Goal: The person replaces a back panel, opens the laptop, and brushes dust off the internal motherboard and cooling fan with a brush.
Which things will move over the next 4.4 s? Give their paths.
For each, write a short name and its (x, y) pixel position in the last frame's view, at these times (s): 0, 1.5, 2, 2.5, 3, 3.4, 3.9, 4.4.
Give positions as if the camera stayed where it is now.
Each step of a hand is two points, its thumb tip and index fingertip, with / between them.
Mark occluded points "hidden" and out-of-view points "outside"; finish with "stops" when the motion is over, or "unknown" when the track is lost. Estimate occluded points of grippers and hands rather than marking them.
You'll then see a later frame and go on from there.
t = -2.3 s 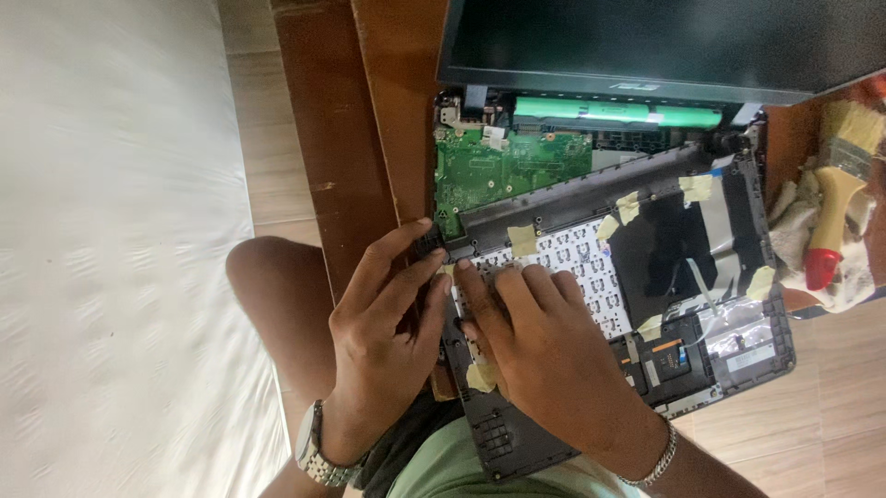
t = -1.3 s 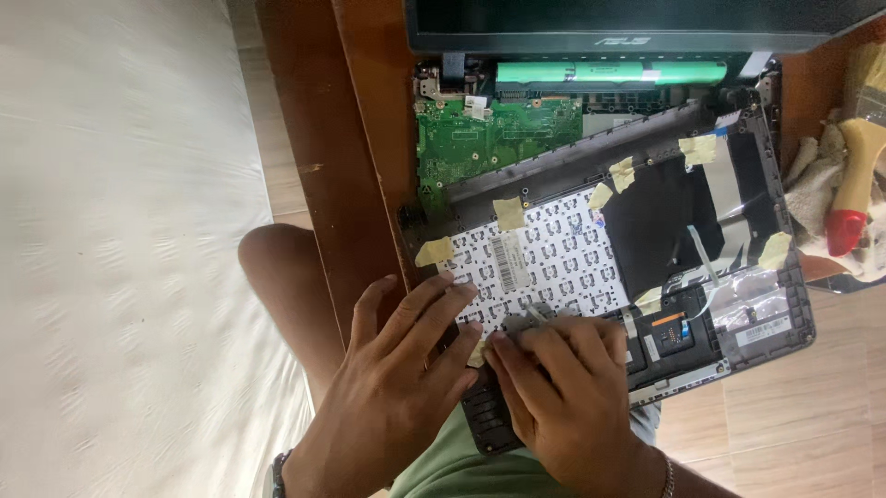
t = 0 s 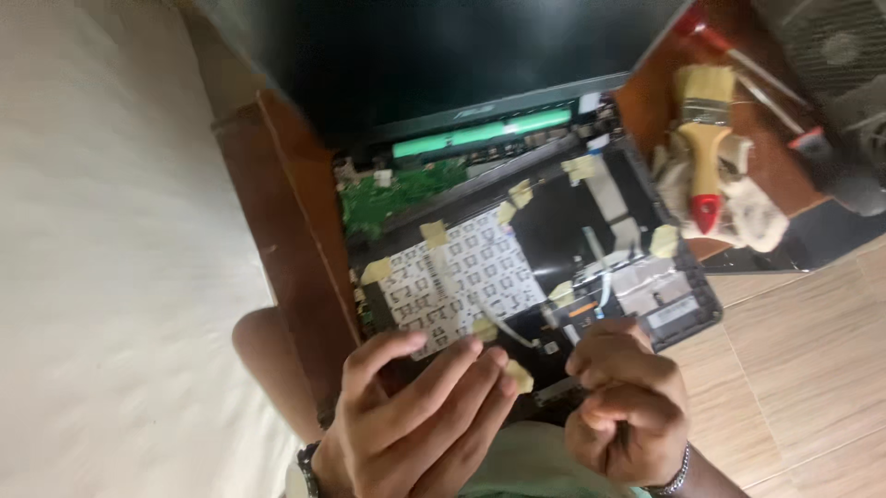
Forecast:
small piece of yellow masking tape: (518, 375) (504, 434) (439, 440) (454, 445) (439, 387) (436, 383) (433, 376) (409, 389)
left hand: (524, 387)/(519, 382) (493, 447)/(491, 455) (396, 440)/(391, 438) (439, 440)/(434, 447) (430, 383)/(423, 396) (425, 383)/(423, 398) (419, 379)/(414, 391) (404, 397)/(399, 386)
right hand: (584, 407)/(587, 403) (510, 448)/(528, 455) (490, 482)/(516, 496) (443, 459)/(472, 449) (483, 348)/(476, 317) (466, 350)/(463, 311) (451, 375)/(449, 335) (419, 390)/(421, 391)

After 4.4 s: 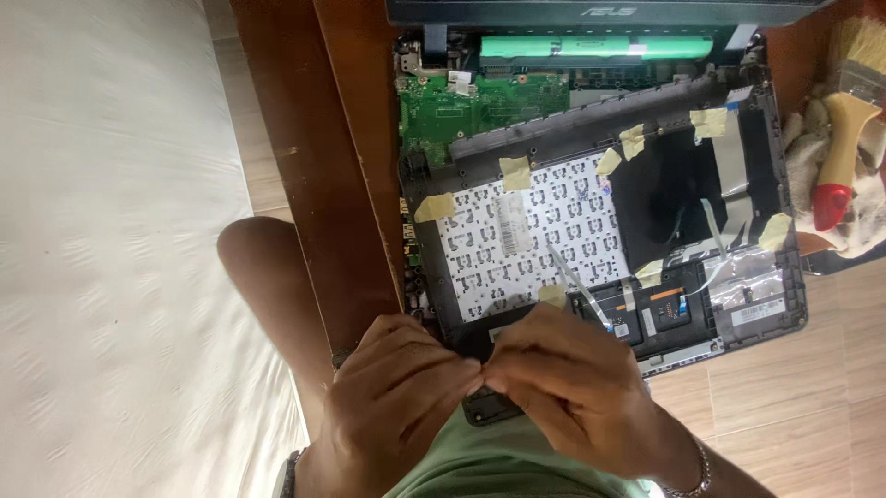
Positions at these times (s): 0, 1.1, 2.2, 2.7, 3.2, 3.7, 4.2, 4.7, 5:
silver laptop keyboard panel: (604, 238) (604, 238) (604, 238) (604, 238) (604, 238) (649, 265) (680, 64) (716, 124) (808, 142)
small piece of yellow masking tape: (483, 371) (453, 307) (471, 315) (470, 314) (470, 314) hidden hidden hidden hidden
left hand: (475, 379)/(468, 365) (431, 341)/(452, 312) (426, 353)/(456, 309) (420, 368)/(455, 328) (416, 364)/(479, 314) (458, 344)/(519, 313) (524, 241)/(508, 204) (489, 397)/(418, 357) outside/(533, 476)
right hand: (496, 374)/(493, 374) (472, 307)/(478, 310) (476, 326)/(506, 320) (502, 363)/(510, 365) outside (644, 420)/(649, 413) outside (641, 448)/(735, 404) (866, 413)/outside

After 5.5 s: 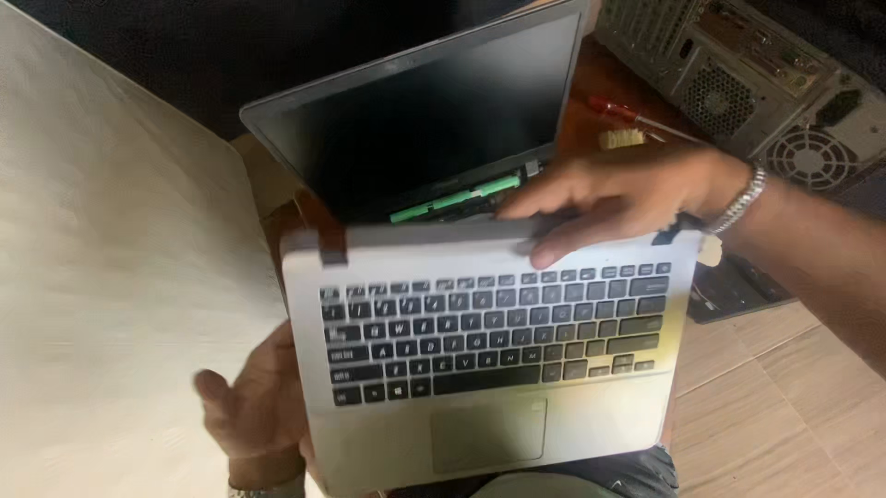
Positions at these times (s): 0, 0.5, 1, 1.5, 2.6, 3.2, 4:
silver laptop keyboard panel: (491, 357) (470, 291) (467, 274) (467, 274) (476, 285) (476, 289) (493, 287)
left hand: (206, 385)/(310, 329) (372, 342)/(373, 311) (348, 348)/(361, 317) (361, 333)/(308, 314) (504, 326)/(457, 266) (518, 325)/(471, 260) (448, 289)/(400, 250)
right hand: (540, 260)/(498, 255) (413, 283)/(425, 262) (406, 409)/(396, 346) (424, 370)/(426, 309) (588, 241)/(580, 235) (587, 248)/(574, 229) (593, 245)/(583, 226)

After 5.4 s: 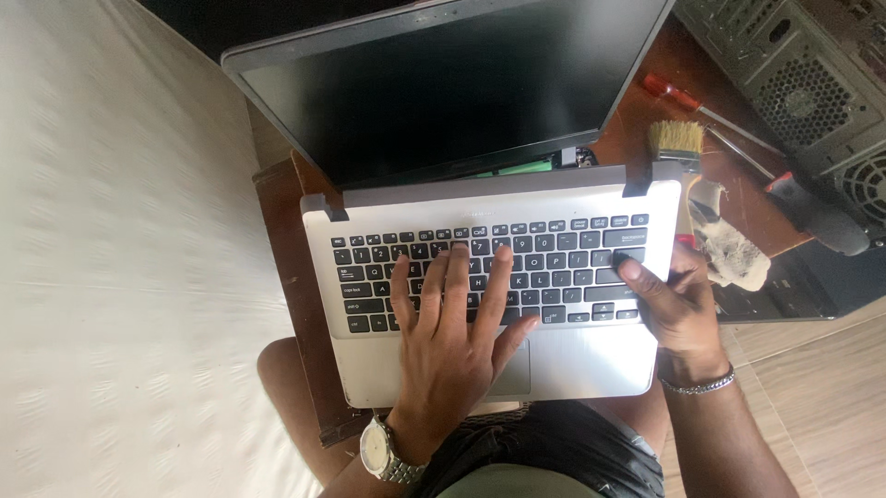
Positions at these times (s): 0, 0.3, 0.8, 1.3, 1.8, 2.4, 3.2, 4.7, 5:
left hand: (537, 313)/(502, 251) (554, 312)/(521, 248) (573, 313)/(550, 248) (611, 313)/(591, 242) (427, 335)/(367, 289) (450, 328)/(399, 278) (487, 325)/(451, 270) (591, 339)/(561, 262) (604, 342)/(578, 264)
right hand: (624, 266)/(613, 246) (622, 268)/(614, 253) (619, 275)/(612, 251) (626, 272)/(615, 246) (624, 268)/(627, 225) (633, 275)/(624, 233) (621, 286)/(617, 250) (635, 275)/(610, 263) (636, 276)/(610, 263)

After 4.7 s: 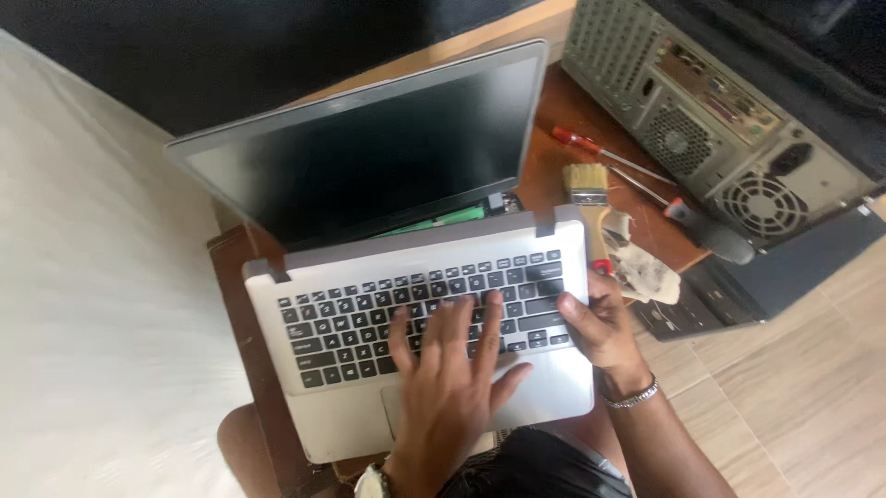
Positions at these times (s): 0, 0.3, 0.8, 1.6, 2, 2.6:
silver laptop keyboard panel: (426, 332) (432, 337) (453, 323) (442, 329) (438, 332) (429, 331)
left hand: (532, 363)/(494, 295) (545, 364)/(510, 295) (552, 376)/(527, 302) (455, 383)/(402, 337) (484, 377)/(434, 322) (528, 374)/(484, 313)
right hand: (562, 299)/(542, 291) (564, 301)/(543, 291) (592, 276)/(560, 280) (578, 289)/(557, 282) (573, 290)/(552, 285) (573, 284)/(565, 310)

